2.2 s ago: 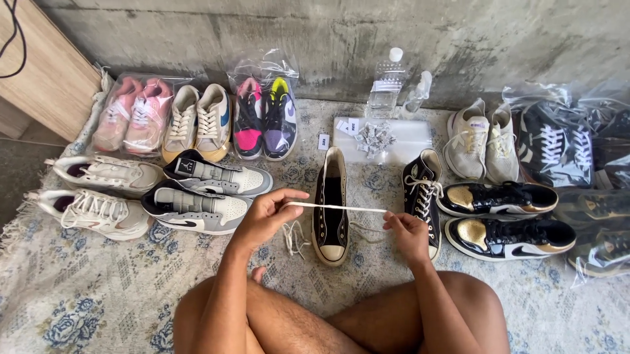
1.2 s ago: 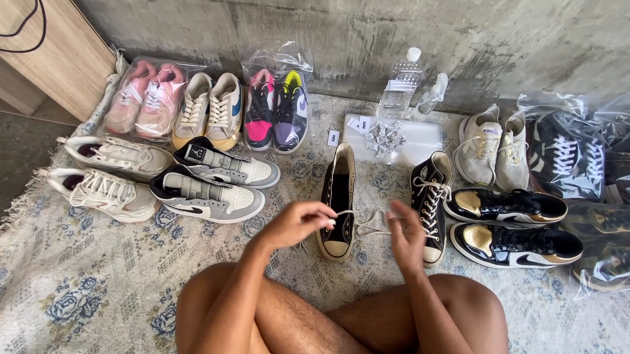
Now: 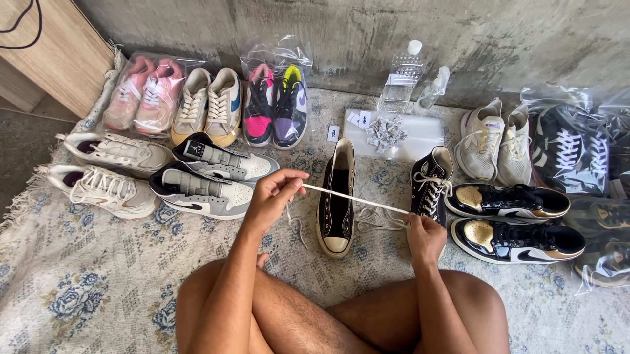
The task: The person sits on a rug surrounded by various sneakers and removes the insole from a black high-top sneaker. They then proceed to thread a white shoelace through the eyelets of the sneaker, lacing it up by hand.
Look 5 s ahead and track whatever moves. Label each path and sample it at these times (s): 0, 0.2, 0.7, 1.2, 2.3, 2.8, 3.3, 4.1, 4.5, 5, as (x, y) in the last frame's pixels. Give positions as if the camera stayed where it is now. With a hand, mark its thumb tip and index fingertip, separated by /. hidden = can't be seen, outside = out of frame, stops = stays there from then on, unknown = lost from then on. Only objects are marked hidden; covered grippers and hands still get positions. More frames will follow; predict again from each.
white shoelace: (354, 200) (355, 199) (352, 226) (343, 225) (350, 201) (354, 229) (351, 230) (322, 206) (327, 224) (348, 230)
left hand: (300, 184)/(308, 176) (295, 182)/(300, 172) (335, 224)/(344, 213) (335, 228)/(344, 220) (317, 192)/(320, 188) (344, 239)/(349, 217) (342, 227)/(339, 230) (281, 189)/(283, 187) (295, 215)/(292, 195) (341, 228)/(336, 235)
right hand: (410, 217)/(406, 222) (417, 222)/(412, 226) (365, 226)/(364, 207) (348, 232)/(344, 235) (363, 229)/(363, 222) (360, 234)/(361, 216) (357, 235)/(360, 217) (363, 230)/(364, 218) (361, 231)/(363, 218) (355, 236)/(357, 220)

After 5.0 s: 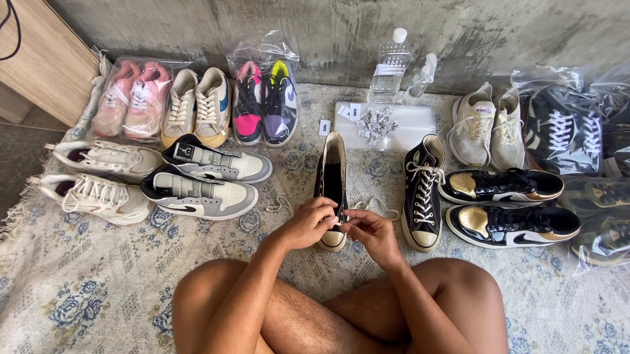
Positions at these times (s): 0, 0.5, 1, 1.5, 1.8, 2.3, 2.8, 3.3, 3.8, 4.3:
white shoelace: (339, 222) (315, 208) (313, 229) (340, 226) (329, 217) (303, 208) (343, 222) (327, 216) (305, 210) (298, 208)
left hand: (331, 220)/(327, 228) (284, 192)/(282, 198) (273, 197)/(271, 189) (334, 228)/(328, 235) (315, 211)/(314, 217) (259, 196)/(256, 198) (337, 223)/(337, 222) (312, 211)/(309, 215) (259, 200)/(256, 203) (222, 196)/(217, 201)
right hand: (345, 228)/(347, 212) (349, 222)/(350, 210) (347, 225)/(348, 211) (341, 230)/(344, 223) (345, 225)/(348, 220) (352, 222)/(355, 216) (344, 228)/(348, 218) (348, 224)/(351, 217) (353, 221)/(356, 214) (357, 219)/(363, 214)

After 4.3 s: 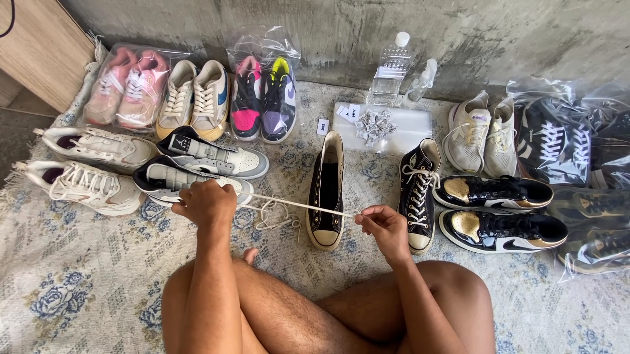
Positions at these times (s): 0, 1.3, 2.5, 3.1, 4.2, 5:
white shoelace: (300, 205) (347, 220) (340, 223) (345, 221) (301, 195) (296, 197)
left hand: (224, 190)/(218, 195) (341, 219)/(345, 214) (335, 225)/(335, 228) (331, 229)/(332, 233) (189, 170)/(193, 184) (169, 182)/(176, 191)
right hand: (359, 217)/(365, 213) (352, 224)/(355, 215) (342, 223)/(341, 219) (362, 214)/(361, 214) (404, 205)/(407, 205) (410, 203)/(411, 205)

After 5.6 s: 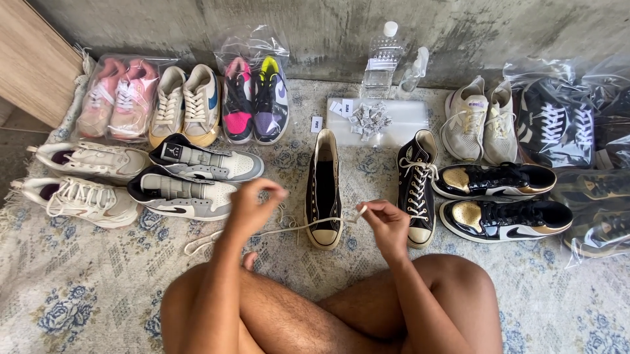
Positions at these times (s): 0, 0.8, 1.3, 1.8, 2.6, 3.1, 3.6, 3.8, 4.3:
white shoelace: (290, 229) (340, 219) (339, 219) (321, 218) (309, 213) (310, 218) (316, 229) (330, 224) (334, 218)
left hand: (283, 195)/(280, 192) (336, 224)/(338, 218) (328, 227)/(328, 230) (269, 238)/(269, 241) (240, 224)/(249, 228) (244, 236)/(248, 238) (312, 215)/(317, 210) (328, 214)/(333, 201) (330, 216)/(325, 218)
right hand: (358, 208)/(363, 205) (346, 218)/(345, 218) (356, 212)/(358, 214) (377, 203)/(380, 207) (377, 207)/(381, 202) (383, 204)/(383, 200) (366, 206)/(365, 199) (353, 212)/(353, 204) (338, 221)/(339, 208)

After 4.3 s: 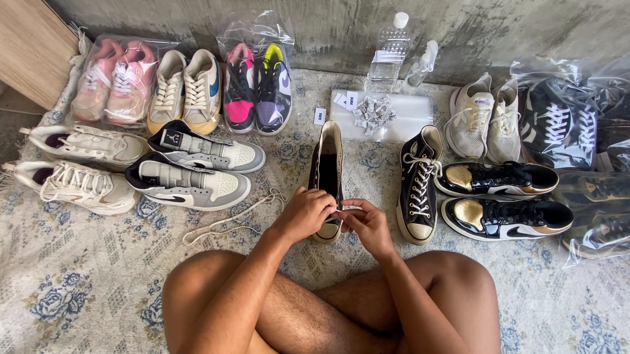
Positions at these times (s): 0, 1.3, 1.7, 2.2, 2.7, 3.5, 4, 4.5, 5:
white shoelace: (338, 212) (342, 209) (241, 219) (241, 217) (252, 214) (254, 214) (252, 216) stops
left hand: (334, 210)/(329, 212) (322, 204)/(319, 204) (336, 216)/(333, 216) (340, 214)/(338, 214) (328, 210)/(328, 208) (334, 223)/(336, 212) (333, 222)/(337, 212) (333, 222)/(336, 218) (326, 220)/(327, 215)
right hand: (342, 215)/(343, 202) (383, 220)/(383, 216) (342, 216)/(344, 200) (349, 216)/(348, 215) (361, 215)/(361, 219) (353, 222)/(352, 223) (350, 218)/(348, 219) (342, 223)/(345, 222) (338, 224)/(342, 221)

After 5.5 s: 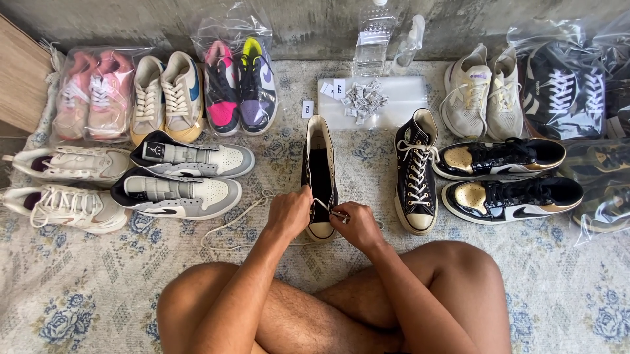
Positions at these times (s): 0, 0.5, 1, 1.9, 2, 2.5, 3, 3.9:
white shoelace: (320, 204) (318, 192) (345, 205) (334, 204) (334, 203) (332, 207) stops
left hand: (307, 199)/(305, 200) (296, 177)/(299, 175) (345, 198)/(347, 196) (305, 225)/(297, 231) (310, 238)/(298, 241) (322, 232)/(319, 231) (324, 207)/(322, 204) (326, 216)/(326, 210)
right hand: (330, 216)/(334, 212) (329, 217)/(333, 214) (332, 217)/(338, 220) (337, 224)/(339, 212) (340, 222)/(343, 210) (349, 216)/(350, 211) (338, 216)/(341, 221) (337, 217)/(337, 220)

